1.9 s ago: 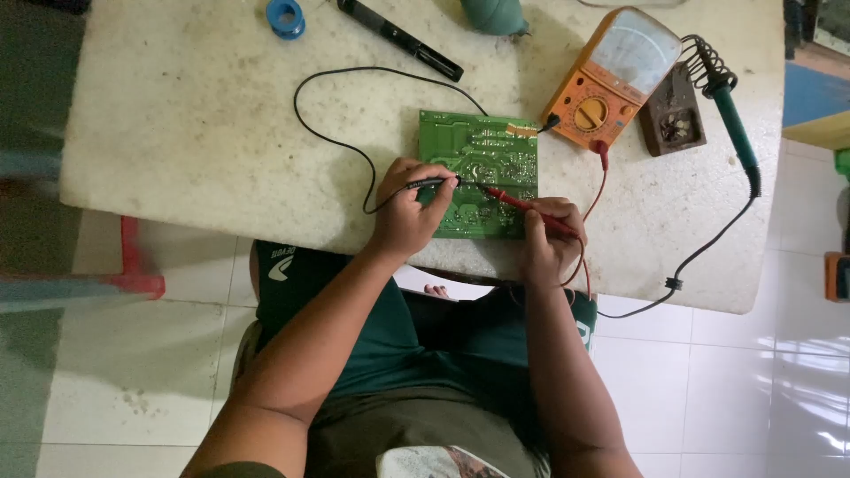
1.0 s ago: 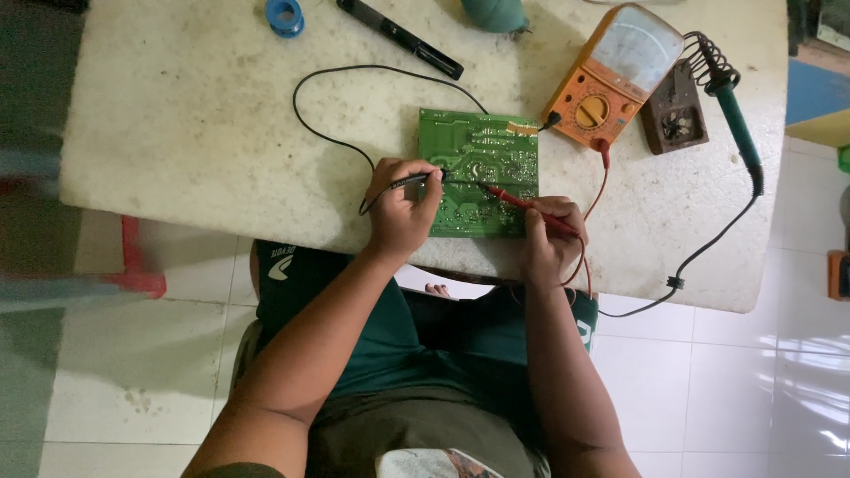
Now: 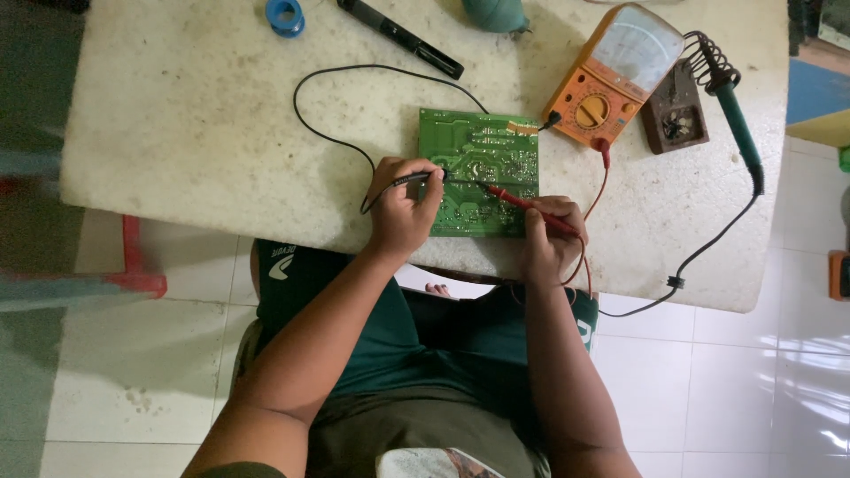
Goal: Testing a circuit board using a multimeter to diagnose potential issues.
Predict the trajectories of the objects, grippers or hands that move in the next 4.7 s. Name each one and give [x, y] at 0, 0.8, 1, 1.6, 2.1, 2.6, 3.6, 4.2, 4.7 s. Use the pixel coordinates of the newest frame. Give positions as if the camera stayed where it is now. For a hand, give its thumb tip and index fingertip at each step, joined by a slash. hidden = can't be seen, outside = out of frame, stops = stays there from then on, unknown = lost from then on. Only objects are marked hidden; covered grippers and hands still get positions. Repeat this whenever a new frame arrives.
red multimeter probe: [525, 206] [525, 206] [531, 210] [545, 216] [545, 216] [546, 215] [546, 214] [548, 215] [538, 211]
right hand: [530, 209]/[536, 213] [529, 207]/[536, 211] [531, 209]/[543, 218] [548, 215]/[554, 221] [547, 214]/[556, 223] [547, 214]/[556, 223] [547, 214]/[554, 223] [550, 214]/[559, 225] [539, 210]/[552, 223]

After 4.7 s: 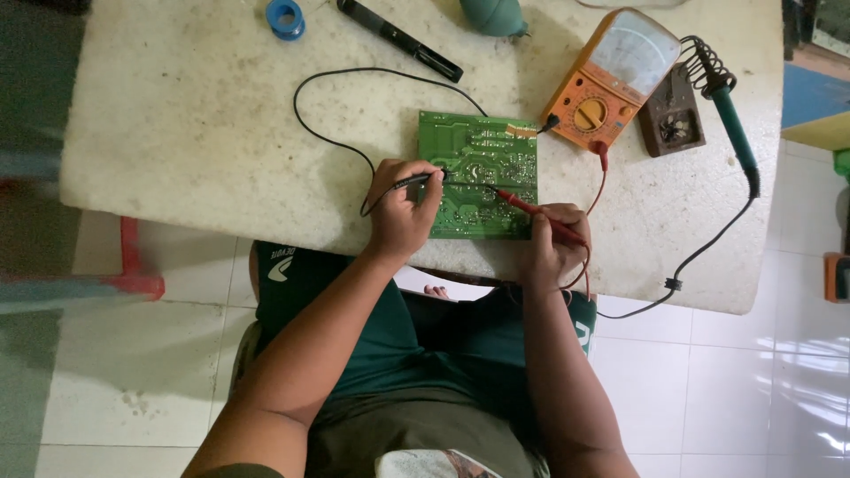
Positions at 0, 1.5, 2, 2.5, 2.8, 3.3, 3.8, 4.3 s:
left hand: [438, 172]/[435, 171] [448, 181]/[444, 181] stops

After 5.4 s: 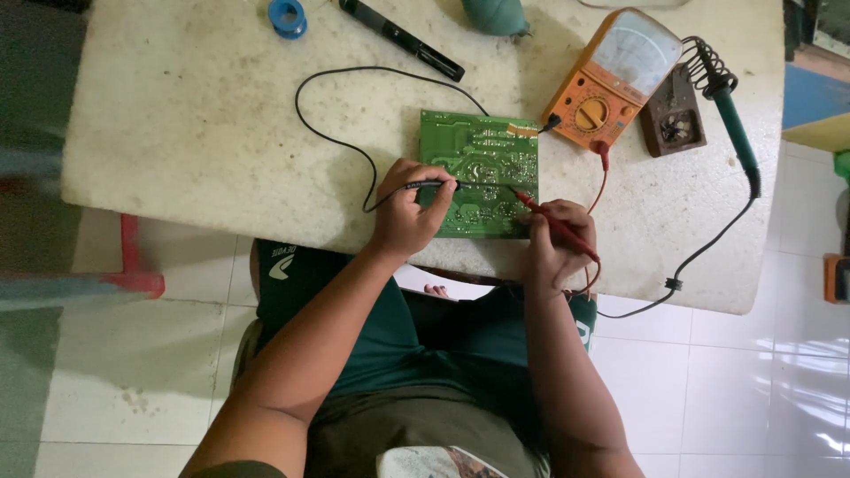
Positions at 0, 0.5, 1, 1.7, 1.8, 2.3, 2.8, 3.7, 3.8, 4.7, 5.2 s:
red multimeter probe: [550, 220] [537, 220] [535, 224] [532, 225] [531, 225] [525, 228] [524, 229] stops
right hand: [532, 211]/[548, 217] [513, 204]/[524, 212] [517, 208]/[526, 217] [514, 210]/[521, 220] [513, 210]/[519, 218] [510, 210]/[512, 218] [509, 211]/[512, 219] [508, 213]/[510, 221] [509, 212]/[510, 220] [499, 215]/[502, 220] [500, 214]/[504, 217]

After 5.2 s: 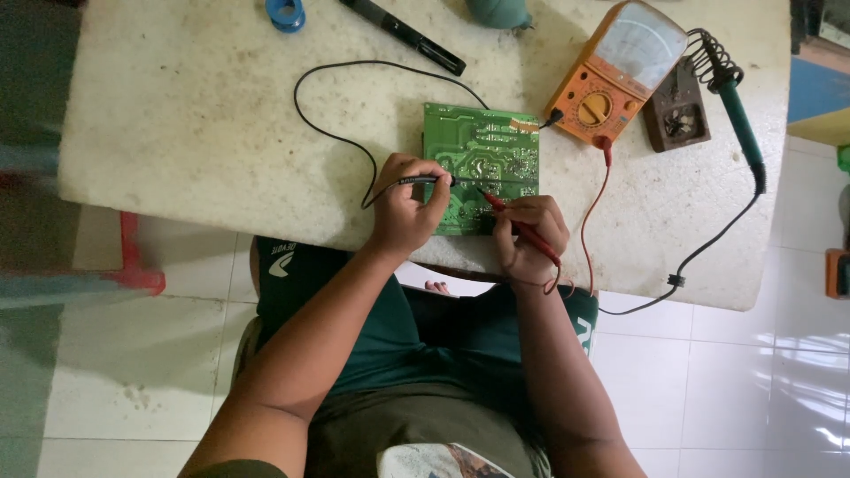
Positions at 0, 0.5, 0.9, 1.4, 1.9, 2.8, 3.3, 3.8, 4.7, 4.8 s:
black multimeter probe: [425, 179] [420, 180] [421, 181] [422, 181] [422, 181] [421, 182] [419, 193] stops
red multimeter probe: [519, 226] [519, 225] [519, 225] [519, 226] [530, 231] [521, 249] stops
left hand: [446, 177]/[442, 178] [441, 176]/[436, 179] [443, 175]/[437, 178] [444, 175]/[439, 177] [443, 175]/[440, 178] [444, 179]/[438, 181] [443, 194]/[436, 192] [444, 196]/[430, 199] stops
right hand: [502, 211]/[506, 214] [504, 211]/[508, 215] [504, 210]/[507, 215] [503, 210]/[507, 215] [507, 216]/[513, 219] [506, 233]/[510, 243] stops

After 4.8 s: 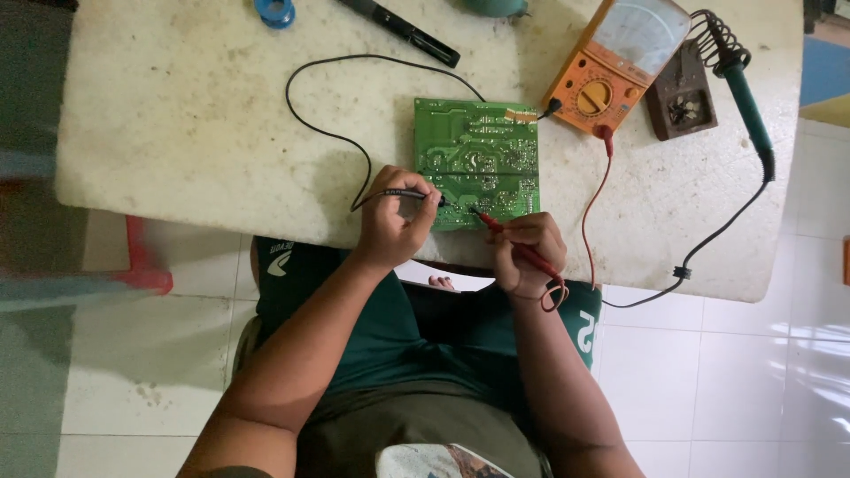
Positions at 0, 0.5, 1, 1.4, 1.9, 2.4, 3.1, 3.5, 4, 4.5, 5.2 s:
black multimeter probe: [412, 194] [412, 194] [412, 195] [413, 194] [411, 192] [393, 191] stops
red multimeter probe: [517, 244] [521, 247] [518, 246] [519, 246] [518, 247] [518, 246] [519, 247] [519, 247] [519, 246] [505, 244] [494, 245]
left hand: [436, 193]/[424, 200] [435, 194]/[424, 199] [437, 194]/[425, 199] [437, 195]/[427, 200] [435, 192]/[423, 198] [416, 186]/[405, 192] stops
right hand: [501, 230]/[505, 238] [503, 232]/[506, 242] [502, 230]/[505, 242] [505, 232]/[507, 241] [502, 230]/[505, 240] [501, 230]/[505, 241] [502, 231]/[504, 243] [504, 232]/[505, 241] [505, 230]/[508, 242] [490, 232]/[496, 240] [476, 233]/[482, 241]

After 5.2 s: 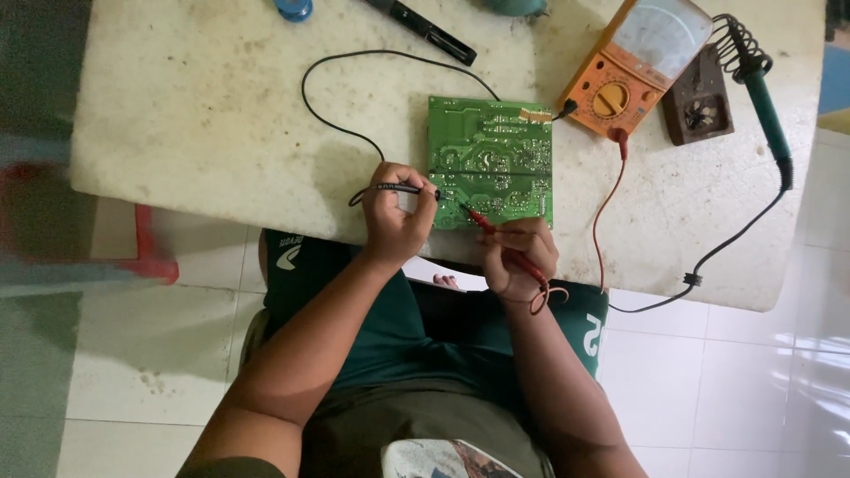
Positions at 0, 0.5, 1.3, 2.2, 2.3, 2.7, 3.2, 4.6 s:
black multimeter probe: [406, 189] [405, 189] [401, 188] [401, 187] [402, 186] [402, 187] [401, 186] [381, 190]
left hand: [428, 185]/[419, 193] [428, 184]/[417, 192] [422, 182]/[412, 189] [420, 181]/[410, 190] [420, 180]/[411, 189] [423, 180]/[412, 187] [423, 180]/[413, 188] [403, 190]/[386, 187]

